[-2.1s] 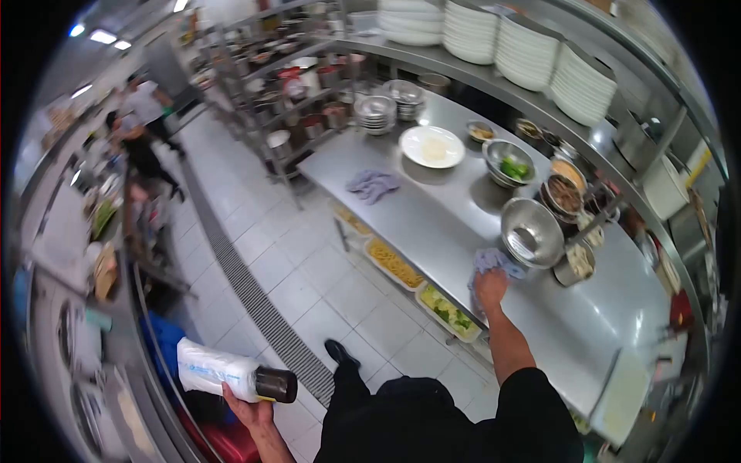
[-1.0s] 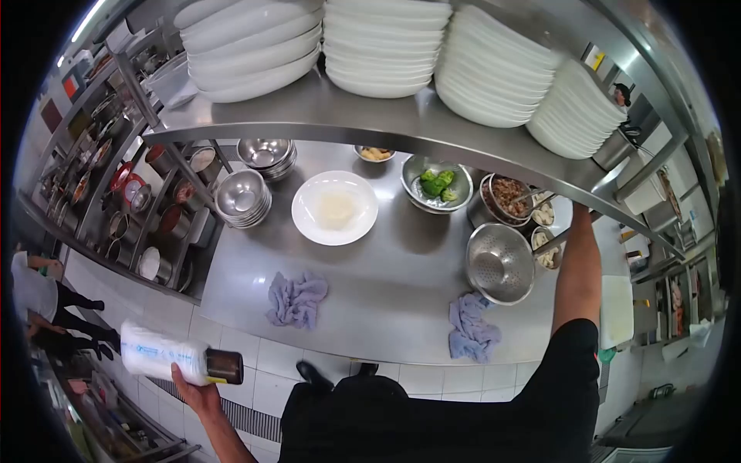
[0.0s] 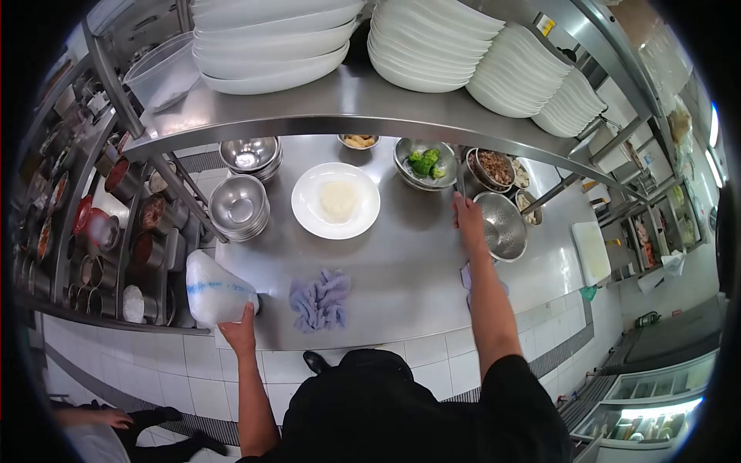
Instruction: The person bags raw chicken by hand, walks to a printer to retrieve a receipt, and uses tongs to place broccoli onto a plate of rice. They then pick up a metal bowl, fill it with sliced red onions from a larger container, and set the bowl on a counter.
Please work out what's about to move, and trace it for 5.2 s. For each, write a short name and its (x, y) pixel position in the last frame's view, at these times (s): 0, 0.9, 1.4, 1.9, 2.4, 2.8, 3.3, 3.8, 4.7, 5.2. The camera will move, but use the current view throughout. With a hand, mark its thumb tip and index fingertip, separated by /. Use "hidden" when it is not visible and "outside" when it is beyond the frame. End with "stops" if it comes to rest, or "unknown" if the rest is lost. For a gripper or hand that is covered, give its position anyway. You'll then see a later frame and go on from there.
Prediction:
metal tongs: (461, 181) (393, 209) (434, 167) (406, 192) (442, 167) (411, 181) (446, 166) (418, 183) (438, 170) (457, 181)
broccoli floret: hidden (365, 200) (352, 216) stops
broccoli floret: hidden hidden hidden (377, 185) (358, 208) stops
broccoli floret: hidden hidden hidden hidden hidden (388, 171) (362, 198) stops
broccoli floret: hidden hidden hidden hidden hidden hidden hidden (391, 174) (361, 218) (361, 218)
broccoli floret: hidden hidden hidden hidden hidden (436, 168) (436, 168) (436, 168) (419, 160) (366, 209)
left hand: (249, 305)/(224, 300) (264, 314)/(243, 309) stops
right hand: (454, 202)/(456, 197) (410, 215)/(412, 207) (439, 172)/(446, 166) (421, 203)/(423, 193) (446, 177)/(453, 171) (424, 193)/(429, 183) (447, 172)/(459, 168) (431, 197)/(434, 189) (448, 183)/(452, 176) (458, 195)/(459, 194)

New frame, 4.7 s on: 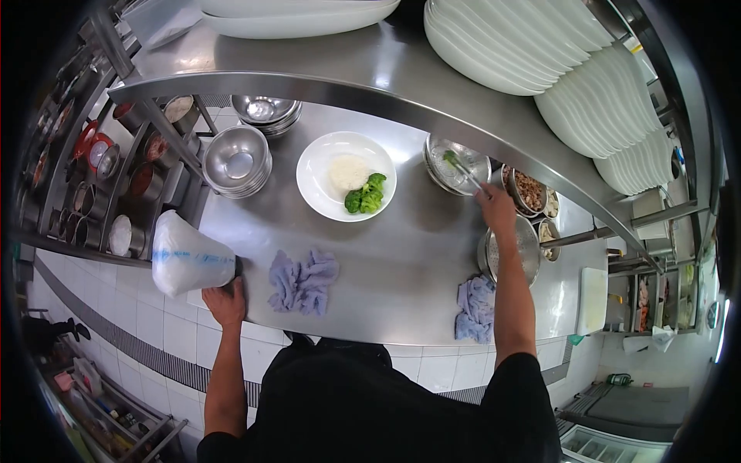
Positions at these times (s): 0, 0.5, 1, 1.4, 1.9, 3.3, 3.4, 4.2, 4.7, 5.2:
dark bottle with white plastic bag: (192, 257) (190, 257) (187, 256) (188, 255) (192, 271) (67, 389) (63, 383) hidden hidden hidden
metal tongs: (469, 175) (486, 197) hidden hidden hidden hidden hidden hidden hidden hidden
broccoli floret: (450, 156) (378, 194) (378, 194) (378, 194) (378, 194) hidden hidden hidden hidden hidden
left hand: (239, 281)/(216, 272) (239, 281)/(219, 273) (243, 282)/(222, 273) (240, 265)/(214, 264) (231, 281)/(220, 280) (61, 375)/(63, 380) (57, 368)/(60, 374) unknown
right hand: (476, 194)/(482, 186) (483, 213)/(484, 211) (607, 210)/(601, 203) (402, 233)/(397, 230) (342, 239)/(342, 236) (53, 326)/(54, 322) (48, 321)/(49, 317) (65, 262)/(67, 262) (28, 243)/(30, 243) unknown

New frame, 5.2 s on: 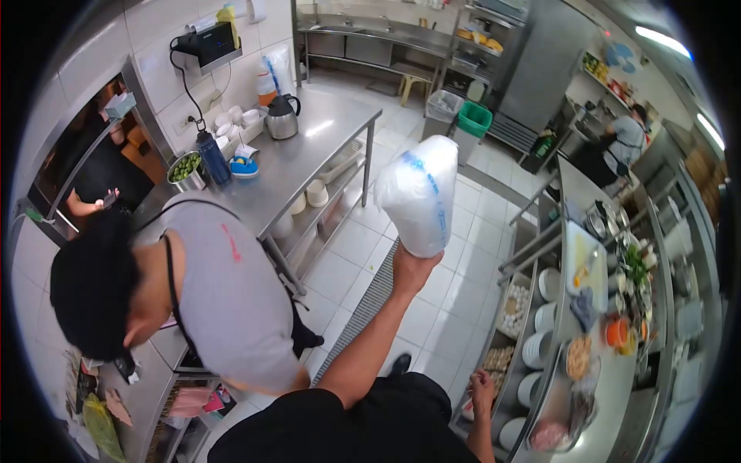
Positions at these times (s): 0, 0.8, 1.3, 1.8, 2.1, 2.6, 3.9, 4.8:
dark bottle with white plastic bag: (419, 197) (327, 117) (322, 91) (307, 85) stops
white paper receipt: hidden (202, 23) (202, 23) (202, 23) (202, 23) (203, 13) outside (259, 128)
left hand: (441, 253)/(424, 236) (344, 135)/(328, 135) (326, 108)/(314, 107) (276, 51)/(270, 54) (187, 15)/(174, 28) (194, 13)/(188, 11) (202, 10)/(188, 8) (258, 115)/(252, 121)
right hand: (473, 376)/(476, 371) (356, 131)/(357, 115) (320, 100)/(325, 93) (318, 96)/(317, 86) (332, 95)/(331, 88) (338, 98)/(335, 96) outside (266, 115)/(246, 124)

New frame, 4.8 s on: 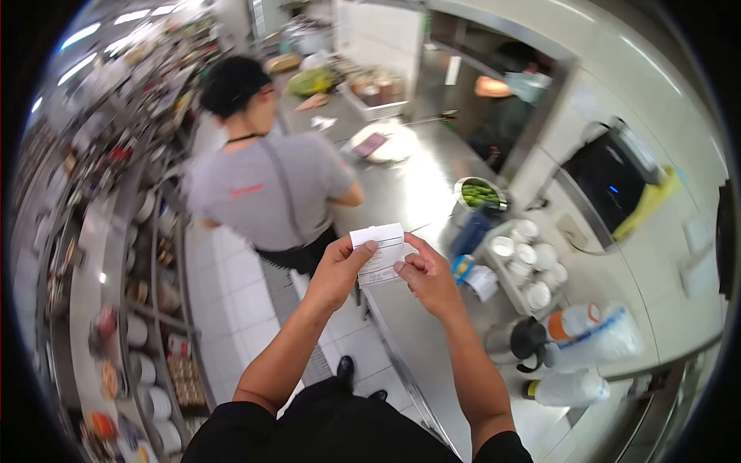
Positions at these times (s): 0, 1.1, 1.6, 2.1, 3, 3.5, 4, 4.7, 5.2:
white paper receipt: (379, 253) (119, 173) (139, 127) (155, 95) (175, 77) (167, 70) (151, 70) (131, 70) (131, 70)
left hand: (373, 243)/(383, 239) (150, 243)/(155, 246) (170, 293)/(172, 299) (159, 162)/(162, 165) (172, 81)/(172, 78) (165, 72)/(165, 69) unknown
right hand: (396, 266)/(401, 237) (119, 176)/(123, 174) (139, 128)/(142, 127) (155, 97)/(158, 96) (177, 77)/(179, 77) (208, 87)/(210, 86) unknown

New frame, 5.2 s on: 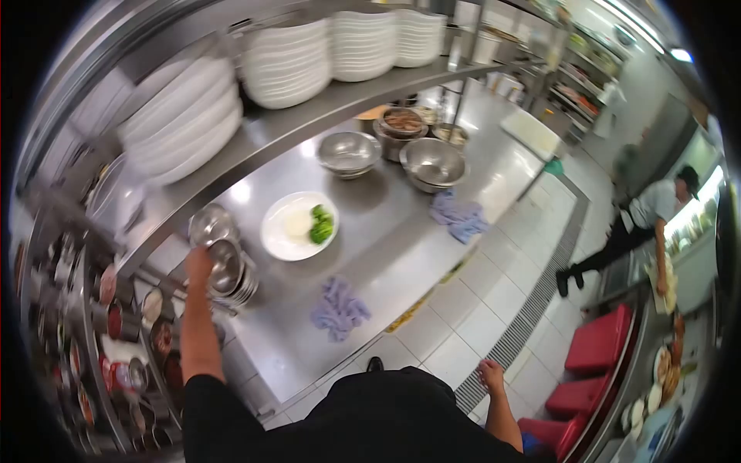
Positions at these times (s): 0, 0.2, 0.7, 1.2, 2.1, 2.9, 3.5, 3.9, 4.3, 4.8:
small steel bowl: (222, 266) (221, 266) (214, 264) (345, 245) (496, 291) (583, 218) (639, 156) (636, 146) (627, 138) (617, 136)
left hand: (207, 256)/(207, 251) (200, 253)/(199, 251) (188, 246)/(191, 240) (305, 238)/(303, 228) (480, 292)/(481, 293) (573, 221)/(569, 216) (639, 148)/(639, 136) (638, 138)/(637, 126) (629, 130)/(629, 117) (618, 128)/(615, 123)
right hand: (481, 366)/(478, 365) (476, 371)/(474, 370) (471, 368)/(469, 368) (502, 383)/(499, 384) (554, 399)/(552, 400) (601, 340)/(598, 341) (628, 309)/(626, 310) (596, 346)/(591, 348) (617, 311)/(614, 313) (605, 312)/(603, 315)

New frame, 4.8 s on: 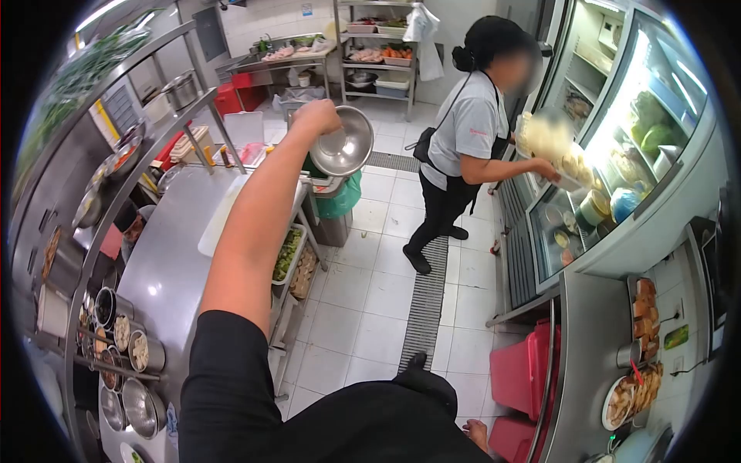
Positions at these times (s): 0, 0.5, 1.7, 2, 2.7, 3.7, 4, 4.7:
small steel bowl: (342, 140) (361, 198) (380, 143) (401, 112) (413, 87) (378, 65) (367, 71) (351, 68)
left hand: (330, 122)/(326, 111) (349, 197)/(350, 195) (372, 145)/(374, 150) (391, 113)/(394, 115) (354, 70)/(354, 73) (328, 42)/(327, 42) (321, 44)/(323, 41) (292, 49)/(288, 50)
right hand: (469, 419)/(469, 419) (483, 317)/(481, 319) (414, 120)/(413, 122) (419, 113)/(420, 119) (416, 89)/(417, 92) (379, 66)/(381, 68) (364, 72)/(363, 74) (347, 68)/(347, 69)

